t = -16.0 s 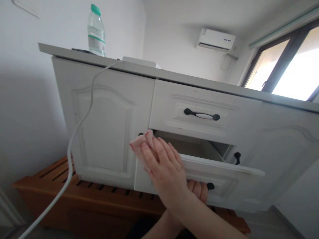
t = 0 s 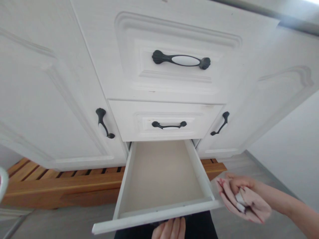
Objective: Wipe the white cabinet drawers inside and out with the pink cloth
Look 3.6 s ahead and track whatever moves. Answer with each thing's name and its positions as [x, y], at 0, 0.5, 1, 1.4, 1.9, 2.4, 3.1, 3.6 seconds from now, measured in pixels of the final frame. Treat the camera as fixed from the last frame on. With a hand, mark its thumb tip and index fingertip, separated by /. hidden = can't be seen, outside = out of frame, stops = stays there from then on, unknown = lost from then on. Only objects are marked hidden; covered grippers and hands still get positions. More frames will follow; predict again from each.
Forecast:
pink patterned cloth: hidden hidden [201, 212] [159, 156] [143, 148] [198, 146] [131, 163] [151, 156]
white drawer with black handle: hidden [166, 185] [165, 151] stops

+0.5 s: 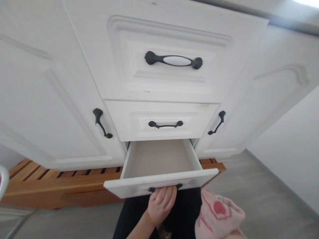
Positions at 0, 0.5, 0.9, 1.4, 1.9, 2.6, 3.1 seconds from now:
pink patterned cloth: hidden [197, 210] [155, 155] [140, 148] [196, 145] [129, 163] [149, 156]
white drawer with black handle: [163, 184] [163, 151] stops
left hand: [172, 197]/[176, 189] [166, 165]/[170, 154] [168, 185]/[171, 174] [162, 227]/[165, 216] [165, 229]/[167, 221] [163, 228]/[166, 220] [163, 226]/[167, 219]

